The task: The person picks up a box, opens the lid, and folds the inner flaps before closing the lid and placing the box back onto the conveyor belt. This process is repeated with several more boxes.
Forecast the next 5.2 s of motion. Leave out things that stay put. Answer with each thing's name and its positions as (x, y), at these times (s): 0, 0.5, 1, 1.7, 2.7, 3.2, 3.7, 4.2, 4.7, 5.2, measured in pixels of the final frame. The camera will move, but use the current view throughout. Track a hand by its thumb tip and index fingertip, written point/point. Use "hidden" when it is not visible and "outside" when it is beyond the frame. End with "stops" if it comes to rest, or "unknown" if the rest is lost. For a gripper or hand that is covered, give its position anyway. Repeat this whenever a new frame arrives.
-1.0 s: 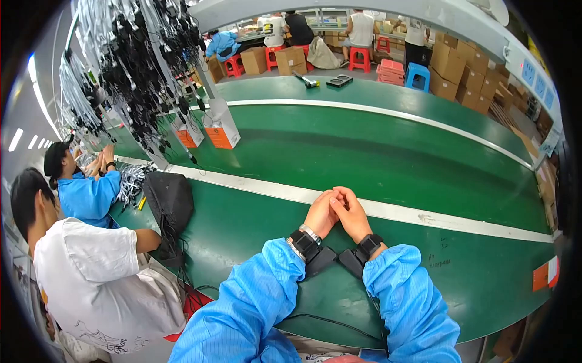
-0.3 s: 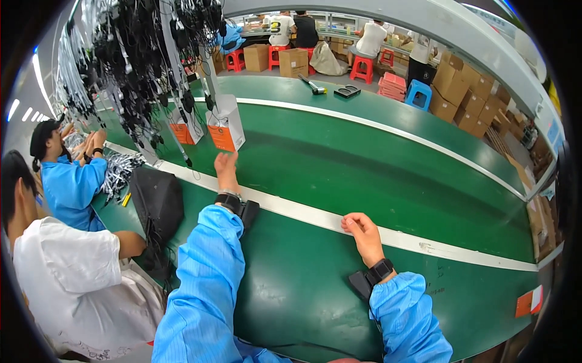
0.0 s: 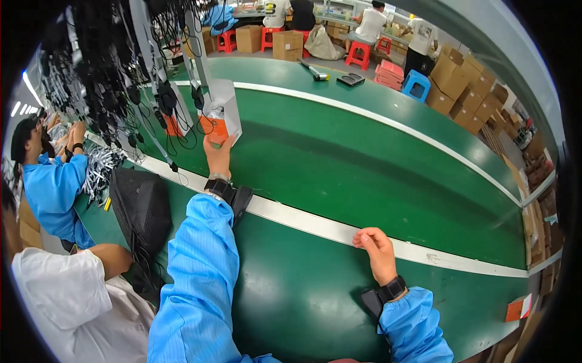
orange and white fan box: (221, 118) (228, 118) (331, 171) (366, 279) (370, 307) (364, 304) (469, 271) (475, 277) stops
orange and white fan box: (176, 118) (176, 118) (176, 118) (176, 118) (176, 118) (176, 118) (176, 118) (176, 118) (176, 118) (212, 127)
left hand: (229, 136)/(207, 135) (241, 132)/(214, 127) (310, 174)/(303, 155) (341, 273)/(330, 251) (348, 293)/(354, 287) (347, 300)/(359, 282) (307, 235)/(318, 229) (308, 222)/(317, 214) (227, 139)/(202, 140) (227, 125)/(199, 127)
right hand: (364, 235)/(359, 234) (363, 238)/(358, 238) (364, 232)/(357, 233) (390, 263)/(373, 241) (372, 313)/(373, 298) (360, 317)/(360, 306) (467, 270)/(476, 262) (425, 248)/(426, 245) (400, 250)/(399, 250) (405, 250)/(404, 251)

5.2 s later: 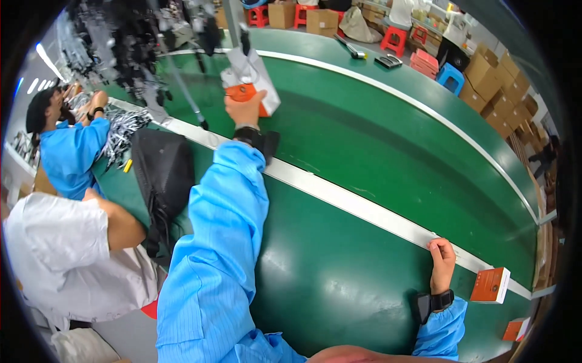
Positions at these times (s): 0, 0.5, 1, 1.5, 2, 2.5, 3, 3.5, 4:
orange and white fan box: (250, 89) (406, 273) (410, 327) (402, 307) (397, 299) (402, 290) (488, 276) (502, 288) (500, 290)
left hand: (262, 92)/(231, 93) (386, 273)/(369, 225) (388, 297)/(384, 257) (381, 291)/(389, 246) (384, 289)/(387, 246) (382, 285)/(388, 242) (379, 284)/(382, 244) (374, 248)/(378, 229) (359, 217)/(363, 209)
right hand: (433, 244)/(432, 244) (404, 263)/(408, 230) (391, 297)/(406, 278) (396, 295)/(412, 280) (398, 292)/(409, 278) (389, 292)/(397, 280) (485, 280)/(500, 272) (493, 279)/(506, 274) (455, 245)/(455, 244)

